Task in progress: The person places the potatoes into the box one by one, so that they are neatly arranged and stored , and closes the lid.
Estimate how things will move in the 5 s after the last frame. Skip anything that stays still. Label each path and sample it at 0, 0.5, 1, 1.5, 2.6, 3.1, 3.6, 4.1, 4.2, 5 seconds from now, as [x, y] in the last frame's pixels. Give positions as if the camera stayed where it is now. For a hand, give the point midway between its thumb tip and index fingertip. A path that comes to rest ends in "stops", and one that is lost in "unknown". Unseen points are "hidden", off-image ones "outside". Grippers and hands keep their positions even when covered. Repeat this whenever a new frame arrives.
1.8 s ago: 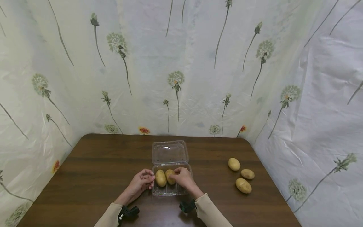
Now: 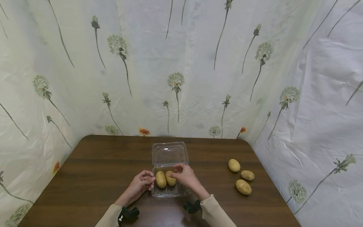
right hand: [179, 169] [182, 168] [185, 168] [191, 166] [209, 165] [217, 165] [223, 166] [228, 165] [229, 165] [239, 168]

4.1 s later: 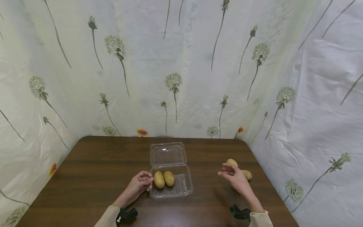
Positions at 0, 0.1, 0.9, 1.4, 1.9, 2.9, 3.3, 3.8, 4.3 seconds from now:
right hand: [226, 165] [227, 165] [237, 168] [241, 170] [242, 172] [246, 177] [246, 178] [244, 180] [244, 181]

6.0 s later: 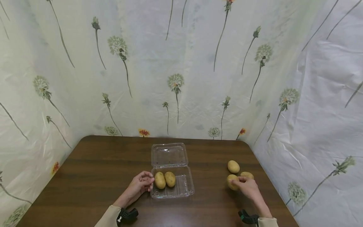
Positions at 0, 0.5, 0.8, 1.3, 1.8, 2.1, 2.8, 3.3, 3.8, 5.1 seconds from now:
large yellow potato: [233, 182] [230, 180] [227, 177] [220, 174] [212, 171] [208, 169] [202, 168] [195, 167] [188, 169] [180, 172]
right hand: [239, 177] [236, 175] [233, 173] [226, 169] [219, 167] [215, 166] [208, 164] [201, 164] [195, 166] [187, 170]

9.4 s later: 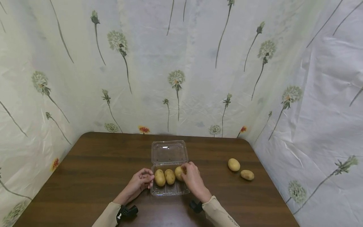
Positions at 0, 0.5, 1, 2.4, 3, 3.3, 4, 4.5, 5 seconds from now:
right hand: [189, 169] [189, 170] [187, 168] [195, 163] [200, 164] [203, 165] [215, 164] [224, 165] [233, 165]

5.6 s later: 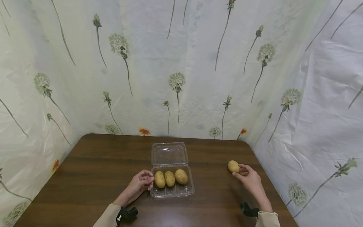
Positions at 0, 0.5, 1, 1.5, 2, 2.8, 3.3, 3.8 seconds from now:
right hand: [241, 166] [246, 167] [247, 170] [249, 170] [251, 171] [250, 172] stops

